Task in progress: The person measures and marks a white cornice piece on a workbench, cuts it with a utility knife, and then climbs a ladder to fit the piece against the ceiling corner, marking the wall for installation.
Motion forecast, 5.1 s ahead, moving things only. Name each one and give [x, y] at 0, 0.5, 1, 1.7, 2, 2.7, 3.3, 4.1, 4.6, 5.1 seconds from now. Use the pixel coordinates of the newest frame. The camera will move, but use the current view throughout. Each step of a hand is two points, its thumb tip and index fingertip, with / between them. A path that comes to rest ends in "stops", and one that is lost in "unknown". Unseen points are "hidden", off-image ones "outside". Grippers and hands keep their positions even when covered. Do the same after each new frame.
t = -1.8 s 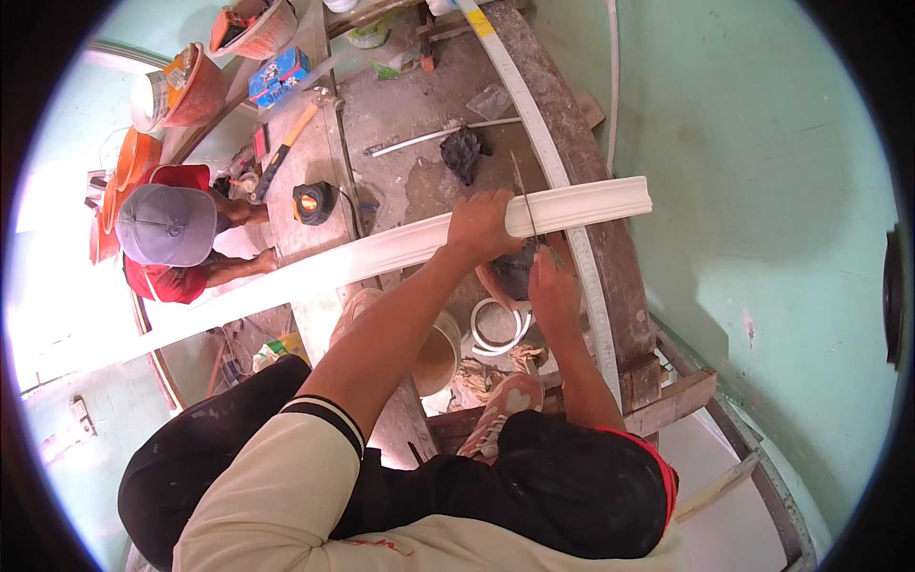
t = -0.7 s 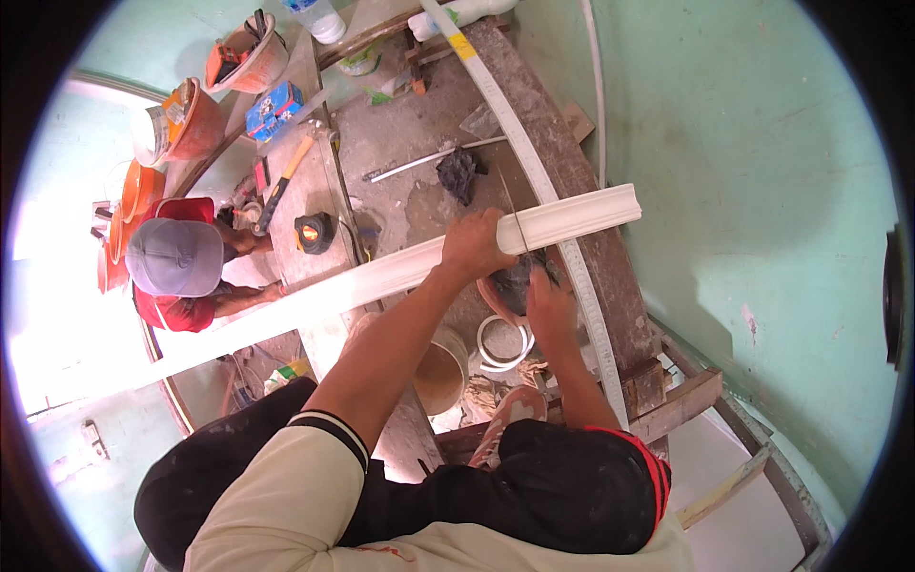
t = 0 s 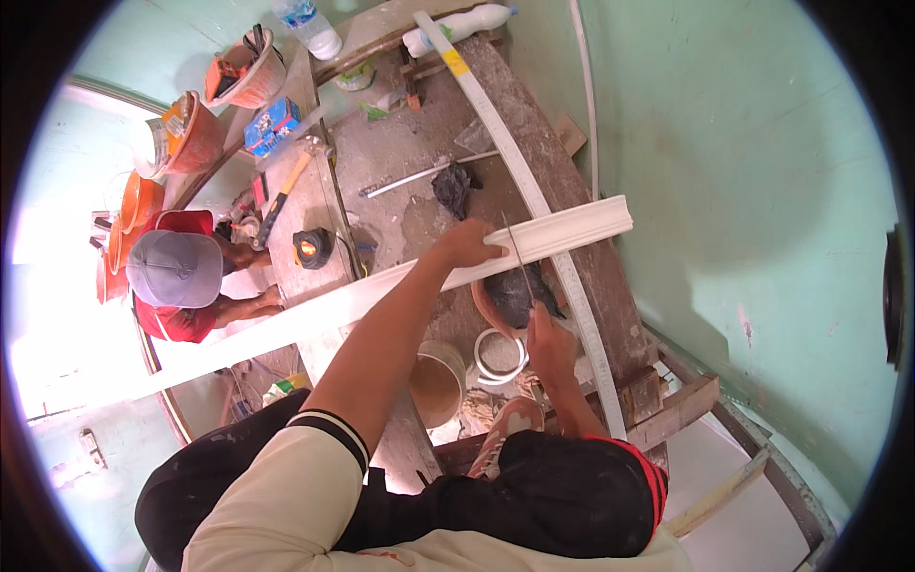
small hand saw: [520, 265] [518, 237] [520, 270] [518, 247] [530, 234] [526, 245] stops
black and orange tape measure: [313, 247] [313, 247] [313, 247] [313, 247] [313, 247] [295, 246] [279, 249] stops
left hand: [504, 252]/[493, 236] [508, 251]/[496, 242] [504, 251]/[493, 241] [499, 245]/[492, 236] [371, 214]/[343, 199] [320, 240]/[284, 242] [305, 241]/[260, 259] [276, 251]/[254, 274] [261, 241]/[252, 240] [292, 242]/[271, 251]
right hand: [531, 312]/[533, 299] [530, 294]/[533, 284] [532, 319]/[537, 312] [531, 294]/[536, 286] [538, 292]/[542, 275] [540, 301]/[545, 291] stops

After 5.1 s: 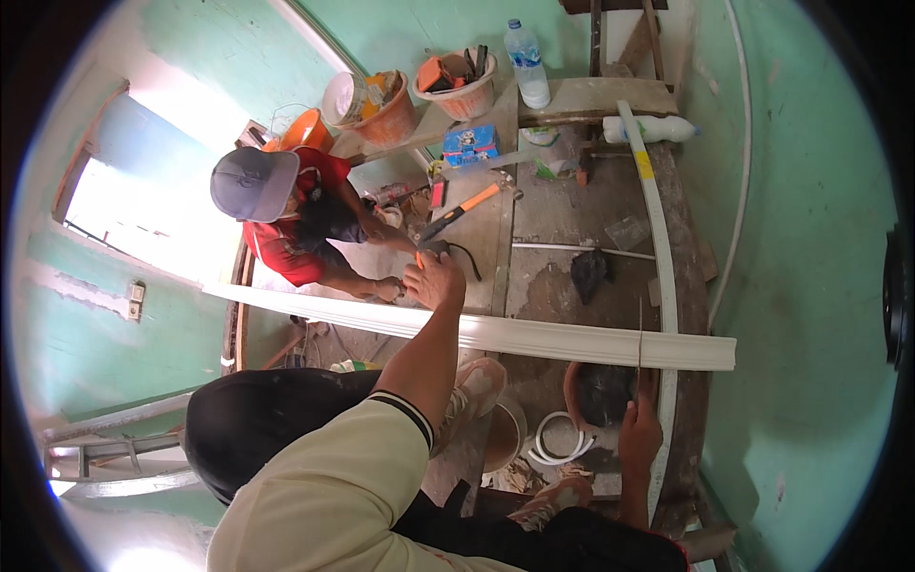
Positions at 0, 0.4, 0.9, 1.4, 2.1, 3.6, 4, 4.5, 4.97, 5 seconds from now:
short white cornice piece: [689, 352] [689, 352] [703, 354] [690, 352] [692, 351] [702, 340] stops
small hand saw: [639, 352] [637, 351] [637, 345] [632, 350] [632, 360] [629, 360] [626, 357] [624, 335] [630, 326] [630, 326]
long metal bar with yellow label: [666, 275] [666, 275] [666, 275] [666, 275] [666, 275] [667, 286] [666, 285] [668, 279] [699, 364] [699, 364]
left hand: [444, 255]/[421, 252] [508, 237]/[496, 228] [686, 392]/[710, 341] [682, 374]/[709, 353] [683, 374]/[710, 354] [659, 280]/[646, 250] [656, 277]/[652, 242] [654, 252]/[651, 226] [676, 370]/[708, 338] [676, 370]/[708, 338]
right hand: [632, 406]/[639, 399] [628, 404]/[637, 394] [623, 408]/[632, 396] [618, 418]/[626, 409] [620, 424]/[630, 409] [624, 396]/[629, 390] [623, 395]/[628, 389] [622, 383]/[627, 380] stops

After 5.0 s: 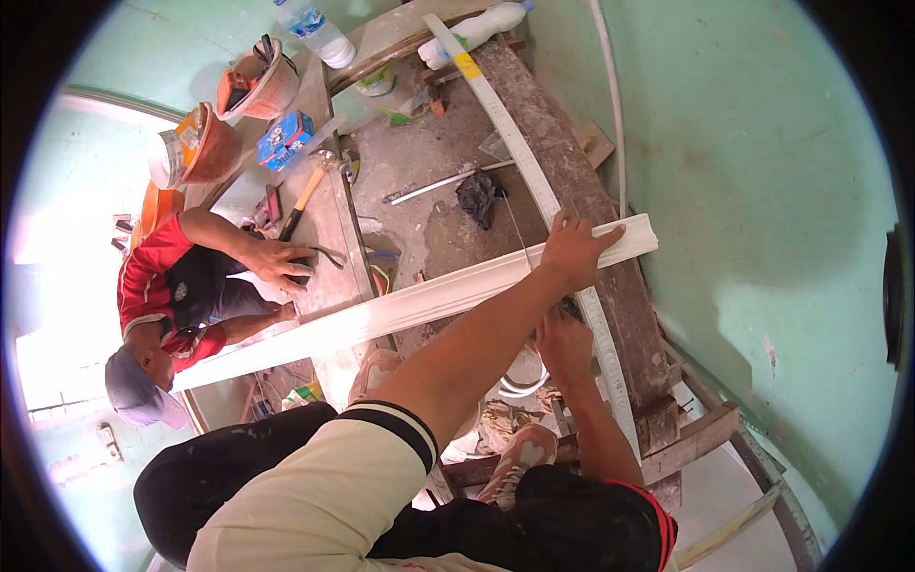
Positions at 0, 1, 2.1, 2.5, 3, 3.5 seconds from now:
short white cornice piece: [600, 245] [598, 241] [646, 190] [653, 206] [555, 152] [580, 196]
small hand saw: [523, 249] [524, 252] [607, 352] [611, 306] [650, 320] [639, 311]
left hand: [597, 274]/[621, 228] [593, 265]/[620, 226] [609, 152]/[583, 142] [597, 156]/[575, 140] [513, 117]/[489, 105] [534, 147]/[518, 131]
right hand: [536, 318]/[546, 307] [547, 333]/[550, 316] [598, 412]/[596, 405] [616, 374]/[613, 368] [652, 367]/[661, 359] [643, 358]/[657, 350]

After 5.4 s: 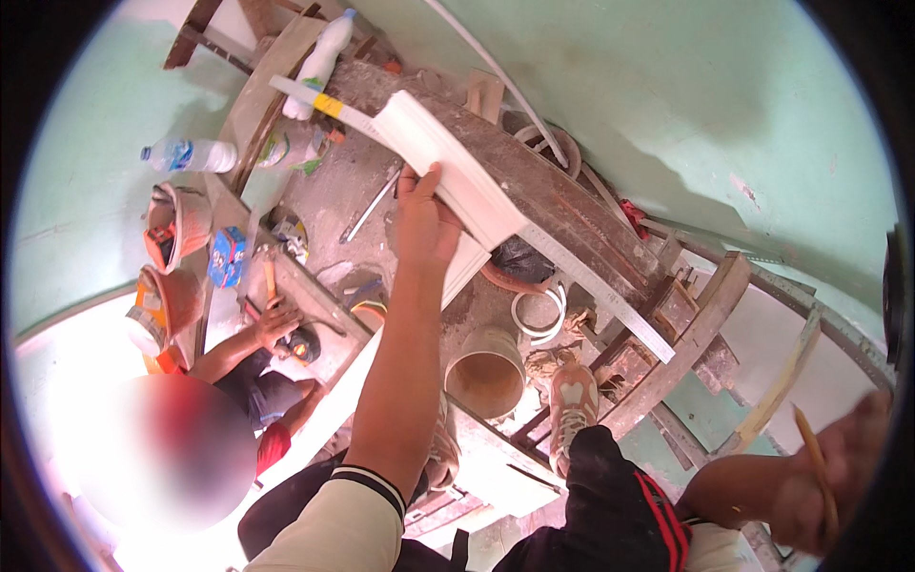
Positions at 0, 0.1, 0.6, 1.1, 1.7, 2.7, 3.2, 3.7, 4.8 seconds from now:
short white cornice piece: [450, 169] [469, 176] hidden hidden hidden hidden hidden hidden hidden
orange pencil: [816, 465] [849, 443] hidden hidden hidden hidden hidden hidden hidden
right hand: [810, 516]/[852, 476] [824, 459]/[835, 423] unknown

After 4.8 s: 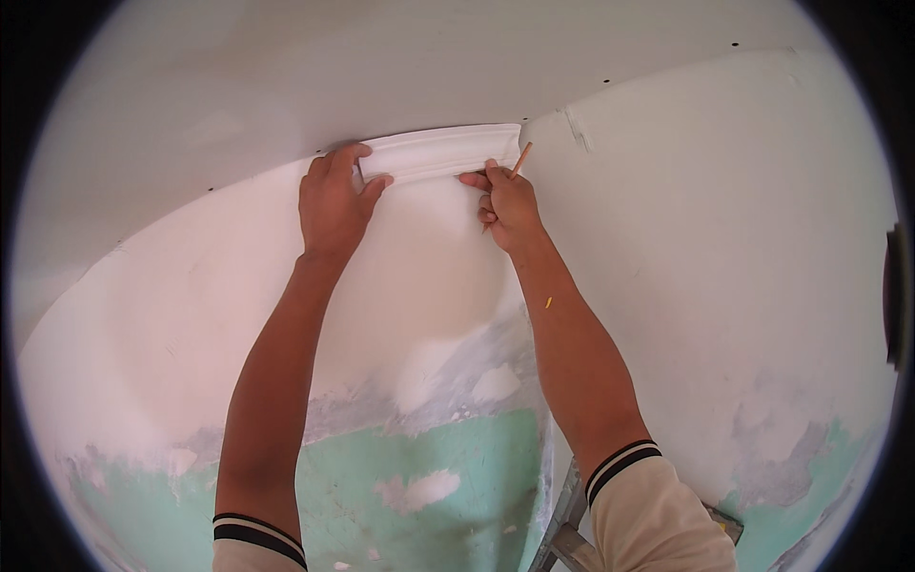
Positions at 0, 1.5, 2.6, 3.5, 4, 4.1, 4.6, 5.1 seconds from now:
orange pencil: [518, 164] [502, 162] [489, 176] [494, 182] [496, 181] [497, 180] [504, 179] [509, 178]
left hand: [380, 172]/[363, 151] [397, 173]/[388, 137] [399, 171]/[401, 139] stops
right hand: [492, 158]/[478, 171] [472, 167]/[507, 161] [480, 187]/[505, 164] [482, 187]/[505, 167] [482, 186]/[503, 164] [482, 186]/[503, 164] [486, 184]/[506, 163] [489, 183]/[510, 159]

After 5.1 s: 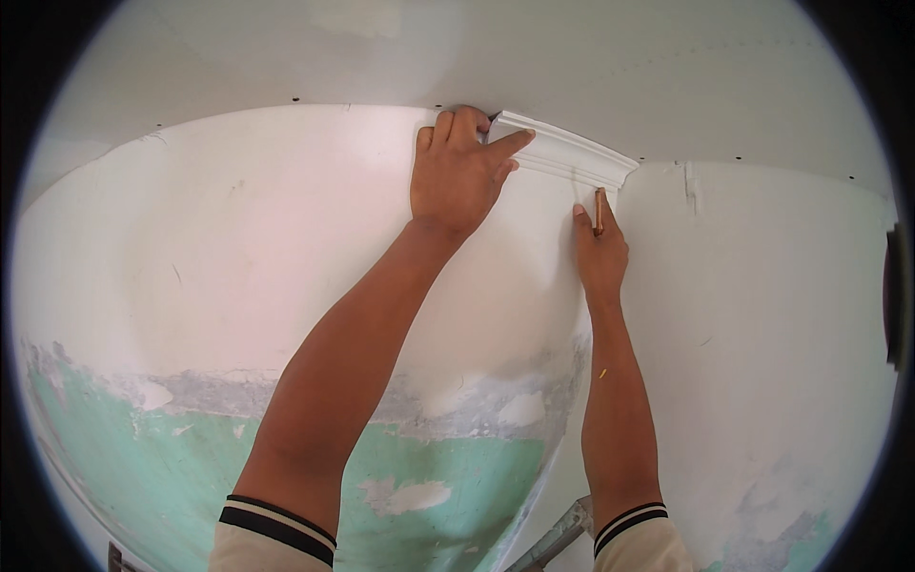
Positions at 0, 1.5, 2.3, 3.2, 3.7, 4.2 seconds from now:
orange pencil: [599, 210] [600, 210] [598, 192] [590, 186] stops
left hand: [509, 165]/[527, 135] [509, 167]/[528, 136] [509, 167]/[529, 134] [504, 164]/[521, 131] [510, 168]/[531, 140] [542, 210]/[563, 176]
right hand: [580, 208]/[603, 192] [579, 208]/[602, 192] [560, 182]/[590, 197] [553, 176]/[575, 211] [555, 178]/[574, 210] [558, 181]/[575, 206]

